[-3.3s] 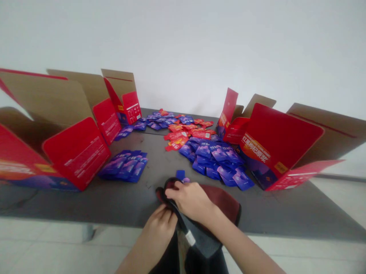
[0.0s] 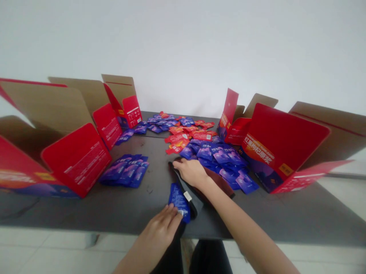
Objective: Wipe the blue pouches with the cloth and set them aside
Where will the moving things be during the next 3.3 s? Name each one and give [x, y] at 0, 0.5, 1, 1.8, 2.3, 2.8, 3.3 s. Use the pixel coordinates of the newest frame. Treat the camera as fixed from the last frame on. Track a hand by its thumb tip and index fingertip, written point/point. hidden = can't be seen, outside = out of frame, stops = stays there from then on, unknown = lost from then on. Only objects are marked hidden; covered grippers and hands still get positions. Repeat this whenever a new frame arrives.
brown and grey cloth: [199, 189] [202, 190] [209, 210] [232, 207] [235, 212] [236, 214] [231, 214]
blue pouch: [179, 202] [180, 201] [183, 179] [175, 200] [178, 185] [178, 190] [169, 187]
left hand: [165, 224]/[182, 214] [171, 223]/[183, 215] [173, 223]/[184, 216] [157, 213]/[155, 197] [173, 194]/[173, 191] [167, 207]/[175, 192] [143, 203]/[161, 191]
right hand: [176, 168]/[175, 169] [179, 174]/[176, 174] [177, 193]/[172, 193] [257, 174]/[245, 179] [262, 188]/[250, 189] [264, 194]/[250, 191] [256, 196]/[243, 193]

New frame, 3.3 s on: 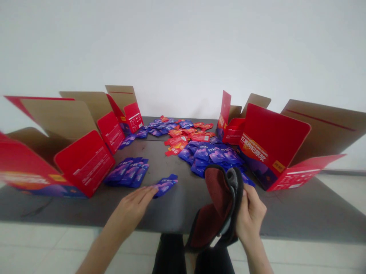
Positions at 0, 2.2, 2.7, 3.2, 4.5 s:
brown and grey cloth: [220, 207] hidden hidden [206, 201] [202, 194]
blue pouch: [165, 186] hidden hidden [139, 174] [139, 174]
blue pouch: hidden hidden [172, 124] [175, 143] [174, 203]

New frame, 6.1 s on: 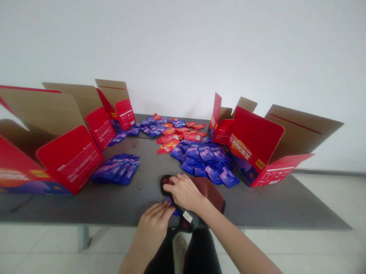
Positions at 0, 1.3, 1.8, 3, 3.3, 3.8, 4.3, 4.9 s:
brown and grey cloth: [197, 199] [200, 209] [196, 203] [198, 193] [204, 192] [199, 209] [192, 192] [193, 199]
blue pouch: [173, 207] [178, 180] [172, 201] [174, 198] [170, 190] [164, 189] [163, 195] [167, 202]
left hand: [164, 213]/[176, 209] [162, 216]/[171, 218] [164, 216]/[171, 215] [170, 210]/[175, 211] [161, 204]/[162, 203] [158, 210]/[167, 201] [155, 214]/[166, 206] [161, 213]/[171, 208]
right hand: [170, 190]/[167, 190] [171, 199]/[166, 200] [173, 187]/[167, 185] [179, 174]/[173, 173] [213, 166]/[204, 164] [196, 178]/[187, 177] [166, 181]/[160, 180] [166, 188]/[160, 186]

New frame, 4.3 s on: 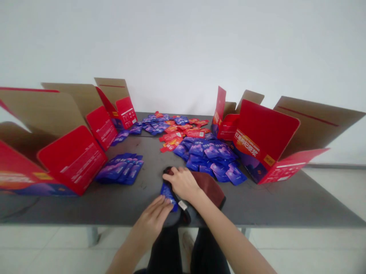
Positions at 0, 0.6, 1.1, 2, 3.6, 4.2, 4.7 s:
brown and grey cloth: [197, 192] [199, 199] [199, 204] [212, 186] [234, 225] hidden hidden
blue pouch: [168, 195] [173, 202] [176, 176] [169, 195] [143, 173] stops
left hand: [161, 216]/[172, 207] [167, 215]/[177, 209] [166, 212]/[175, 209] [148, 209]/[156, 197] [149, 151]/[149, 145] [161, 134]/[159, 131] [166, 129]/[164, 126]
right hand: [170, 181]/[165, 180] [171, 188]/[165, 187] [170, 195]/[165, 194] [218, 160]/[208, 156] [251, 205]/[241, 198] unknown

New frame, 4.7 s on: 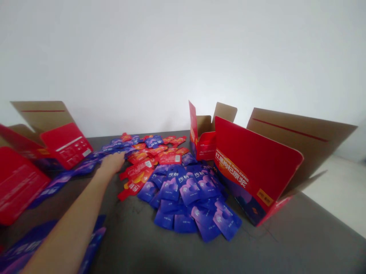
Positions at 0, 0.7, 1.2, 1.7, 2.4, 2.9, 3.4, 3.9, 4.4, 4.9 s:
blue pouch: hidden outside outside outside [157, 271] outside outside outside outside outside
left hand: [128, 160]/[127, 155] outside/[162, 267] outside/[166, 272] outside outside outside outside outside outside outside

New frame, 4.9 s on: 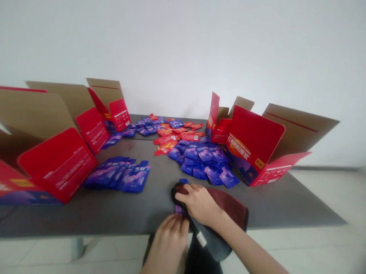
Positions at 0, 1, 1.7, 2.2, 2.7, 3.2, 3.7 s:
brown and grey cloth: [214, 219] [211, 213] [201, 201] [198, 194] [202, 206] [204, 191] [207, 204]
blue pouch: [179, 207] [171, 191] [169, 198] [173, 200] [172, 202] [165, 188] [165, 198]
left hand: [177, 227]/[187, 221] [167, 211]/[169, 201] [163, 217]/[175, 210] [164, 218]/[177, 210] [166, 218]/[177, 212] [157, 203]/[156, 197] [165, 210]/[164, 188]
right hand: [184, 198]/[179, 198] [200, 182]/[190, 179] [174, 181]/[168, 179] [170, 176]/[164, 174] [171, 188]/[165, 188] [208, 166]/[197, 163] [213, 177]/[203, 172]

